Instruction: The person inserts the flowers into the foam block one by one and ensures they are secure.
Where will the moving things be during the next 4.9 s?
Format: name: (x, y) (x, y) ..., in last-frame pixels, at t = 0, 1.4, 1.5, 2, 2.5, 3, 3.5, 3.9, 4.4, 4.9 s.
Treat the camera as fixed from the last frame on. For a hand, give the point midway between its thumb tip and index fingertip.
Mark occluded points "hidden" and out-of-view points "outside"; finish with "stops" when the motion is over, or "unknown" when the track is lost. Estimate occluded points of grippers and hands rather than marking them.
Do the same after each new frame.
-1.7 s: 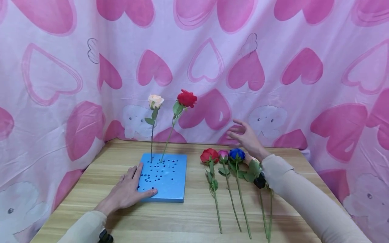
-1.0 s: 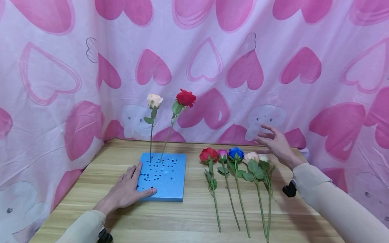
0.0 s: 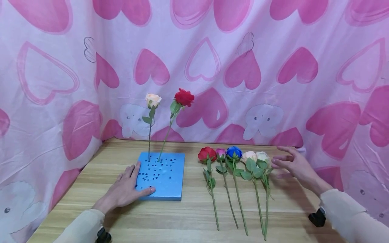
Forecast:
white rose: (267, 183) (267, 183) (267, 183) (267, 183) (266, 183) (267, 183) (272, 178) (277, 171) (277, 161) (273, 140)
right hand: (278, 153) (270, 181) (271, 182) (267, 189) (266, 193) (267, 191) (273, 184) (276, 179) (277, 166) (273, 143)

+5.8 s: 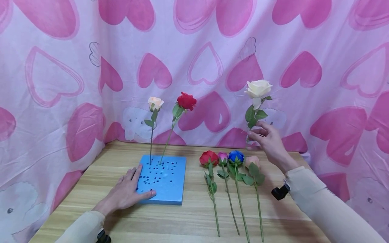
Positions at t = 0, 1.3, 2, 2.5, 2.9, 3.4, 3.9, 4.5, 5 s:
white rose: (251, 127) (208, 117) (190, 123) (183, 127) (181, 129) (179, 130) (182, 131) stops
right hand: (250, 129) (206, 120) (187, 127) (181, 132) (178, 134) (176, 136) (180, 137) (190, 133) (208, 132)

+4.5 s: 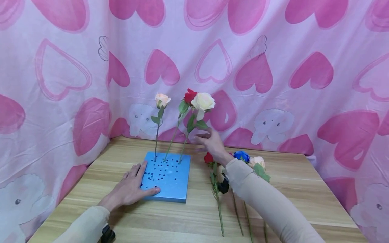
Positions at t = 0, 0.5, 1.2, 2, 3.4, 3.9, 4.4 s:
right hand: (196, 132) (214, 131) (245, 132) (272, 141) (274, 179) (269, 185) (267, 189)

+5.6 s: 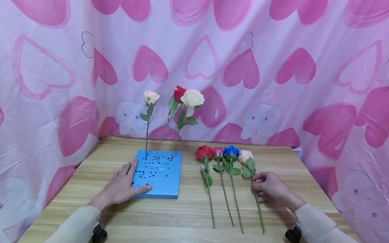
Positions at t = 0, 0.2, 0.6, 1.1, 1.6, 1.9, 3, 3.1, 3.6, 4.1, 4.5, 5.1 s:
large peach rose: (253, 185) (255, 183) (259, 177) (261, 163) (262, 146) (256, 139) (218, 124) (216, 123) (201, 120) (185, 120) (173, 119) (160, 124)
right hand: (254, 185) (255, 183) (258, 177) (261, 162) (261, 145) (255, 137) (217, 125) (214, 124) (200, 124) (182, 122) (171, 121) (156, 126)

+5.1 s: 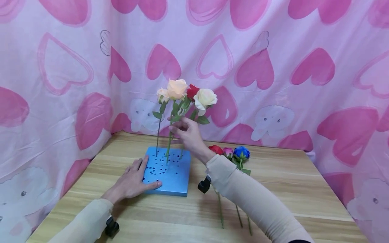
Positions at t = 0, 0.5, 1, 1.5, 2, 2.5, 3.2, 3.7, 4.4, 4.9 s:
large peach rose: (172, 122) (169, 123) (162, 123) (160, 126) (159, 126) stops
right hand: (169, 124) (166, 125) (159, 125) (157, 127) (156, 128) (155, 132) (163, 133) (173, 133) (192, 136) (219, 136)

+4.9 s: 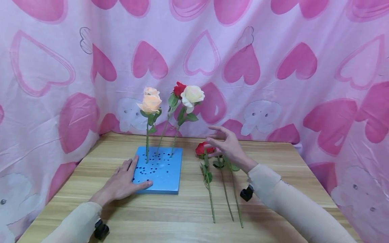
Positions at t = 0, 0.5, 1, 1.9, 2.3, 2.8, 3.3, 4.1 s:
right hand: (208, 133) (233, 134) (241, 139) (240, 156) (237, 163) (234, 169) (231, 175) (232, 175)

